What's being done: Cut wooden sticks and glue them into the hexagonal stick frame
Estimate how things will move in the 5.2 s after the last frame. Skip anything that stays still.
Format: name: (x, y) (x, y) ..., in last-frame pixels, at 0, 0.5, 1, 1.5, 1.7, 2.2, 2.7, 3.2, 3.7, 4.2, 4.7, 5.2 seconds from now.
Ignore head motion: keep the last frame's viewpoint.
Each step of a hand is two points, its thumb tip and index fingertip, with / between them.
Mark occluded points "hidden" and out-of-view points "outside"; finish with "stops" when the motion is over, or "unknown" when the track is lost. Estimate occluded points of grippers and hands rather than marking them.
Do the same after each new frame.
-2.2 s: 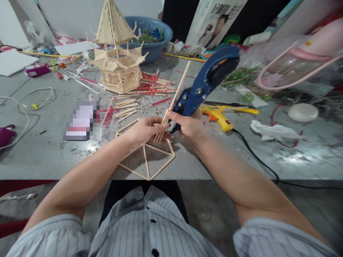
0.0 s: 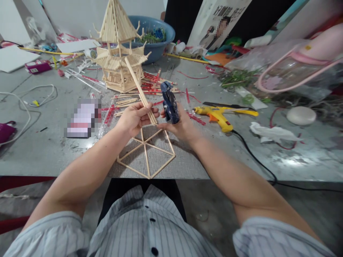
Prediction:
bundle of wooden sticks: (143, 96) (144, 94) (146, 88) (150, 92) (151, 89) (150, 87) (157, 87) (161, 101) (158, 100) (157, 101) stops
left hand: (152, 105)/(151, 107) (154, 107)/(153, 109) (149, 108)/(147, 110) (149, 109)/(150, 110) (149, 107)/(148, 109) (145, 106)/(150, 98) (147, 106)/(152, 102) (155, 114)/(160, 112) (157, 112)/(160, 111) (154, 113)/(158, 111) (154, 113)/(157, 112) (153, 113)/(155, 116)
right hand: (155, 126)/(165, 110) (154, 126)/(163, 109) (166, 119)/(168, 104) (176, 121)/(169, 105) (177, 121)/(170, 105) (177, 120)/(169, 104) (176, 123)/(169, 105) (175, 124)/(166, 108) (176, 123)/(169, 116) (175, 122)/(171, 118) (174, 122)/(171, 118) (172, 123)/(171, 120)

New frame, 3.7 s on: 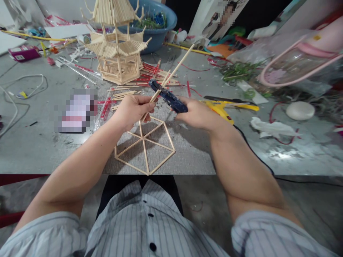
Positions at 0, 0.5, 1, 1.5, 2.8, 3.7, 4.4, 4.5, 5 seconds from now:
blue pipe cutter: (169, 97) (168, 97) (168, 98) (167, 98) (163, 95) (208, 71) (222, 71) (219, 72) (169, 94)
bundle of wooden sticks: (158, 93) (156, 93) (156, 94) (155, 95) (153, 92) (162, 108) (165, 109) (165, 111) (143, 93)
left hand: (157, 106)/(159, 104) (153, 106)/(157, 105) (153, 107)/(156, 106) (152, 107)/(154, 110) (150, 105)/(151, 108) (165, 111)/(171, 104) (168, 115)/(168, 117) (168, 117)/(169, 119) (149, 93)/(148, 96)
right hand: (175, 117)/(169, 110) (175, 117)/(171, 112) (174, 117)/(170, 112) (172, 117)/(171, 114) (166, 111)/(168, 111) (171, 97)/(174, 96) (170, 95)/(170, 98) (169, 96)/(169, 98) (150, 118)/(160, 98)

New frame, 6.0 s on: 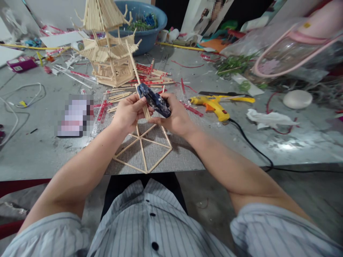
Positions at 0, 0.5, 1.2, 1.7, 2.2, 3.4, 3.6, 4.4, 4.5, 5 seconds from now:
blue pipe cutter: (154, 101) (164, 93) (164, 100) (165, 100) (164, 101) (163, 102) (162, 102) (159, 102) stops
bundle of wooden sticks: (141, 93) (140, 96) (146, 103) (147, 103) (147, 104) (147, 105) (146, 106) (144, 108) stops
left hand: (146, 98)/(146, 101) (143, 103)/(144, 103) (148, 110)/(148, 111) (151, 110)/(150, 113) (151, 110)/(150, 113) (150, 112)/(149, 114) (148, 112)/(148, 115) stops
right hand: (147, 120)/(153, 99) (170, 113)/(163, 101) (174, 116)/(161, 104) (175, 115)/(168, 111) (173, 116)/(169, 114) (170, 116)/(168, 115) (168, 116)/(168, 115) (163, 113)/(167, 113) stops

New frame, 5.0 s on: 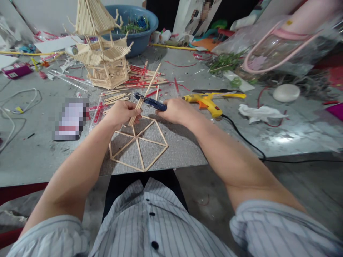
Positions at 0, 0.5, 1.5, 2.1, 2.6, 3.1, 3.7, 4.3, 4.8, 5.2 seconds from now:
blue pipe cutter: (152, 102) (153, 99) hidden (155, 106) (155, 105) (184, 70) (186, 73) (179, 74) (179, 74) (165, 82)
bundle of wooden sticks: (137, 109) (134, 110) (132, 105) (136, 112) (141, 120) (144, 113) (148, 116) (151, 117) (150, 117) (141, 109)
left hand: (141, 112)/(141, 114) (139, 109)/(138, 110) (138, 101)/(136, 104) (141, 109)/(141, 109) (150, 121)/(149, 119) (151, 113)/(151, 109) (154, 116)/(154, 115) (155, 117)/(154, 117) (156, 117)/(155, 116) (147, 109)/(146, 108)

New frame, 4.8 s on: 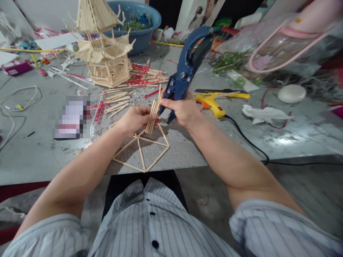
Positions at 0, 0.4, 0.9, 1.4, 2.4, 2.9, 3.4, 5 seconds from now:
blue pipe cutter: (183, 73) (168, 81) (164, 92) (161, 98) (160, 100) (158, 100) (156, 100) hidden
bundle of wooden sticks: (152, 116) (142, 108) (140, 106) (142, 108) (141, 109) (140, 110) (139, 109) (134, 104)
left hand: (157, 116)/(157, 116) (148, 108)/(148, 108) (144, 108)/(145, 107) (148, 107)/(147, 108) (145, 109)/(146, 110) (145, 109)/(145, 110) (143, 109)/(144, 110) (140, 102)/(137, 103)
right hand: (157, 101)/(162, 96) (168, 107)/(166, 97) (172, 111)/(164, 103) (171, 113)/(165, 109) (171, 114)/(167, 113) (165, 113)/(166, 112) (162, 110)/(164, 110) unknown

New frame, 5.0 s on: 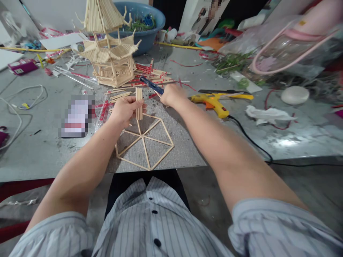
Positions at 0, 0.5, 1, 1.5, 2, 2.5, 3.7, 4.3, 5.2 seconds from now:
blue pipe cutter: hidden (162, 87) (155, 91) (155, 91) (152, 100) (150, 104) (153, 101) (167, 92) (164, 100)
bundle of wooden sticks: (139, 104) (142, 100) (145, 100) (148, 104) (145, 105) (145, 108) (140, 100) (141, 106) (144, 109)
left hand: (145, 101)/(142, 102) (146, 97)/(145, 101) (150, 98)/(151, 98) (156, 103)/(152, 104) (149, 97)/(144, 101) (148, 97)/(140, 101) (144, 96)/(142, 97) (147, 110)/(146, 106) (149, 113)/(149, 111)

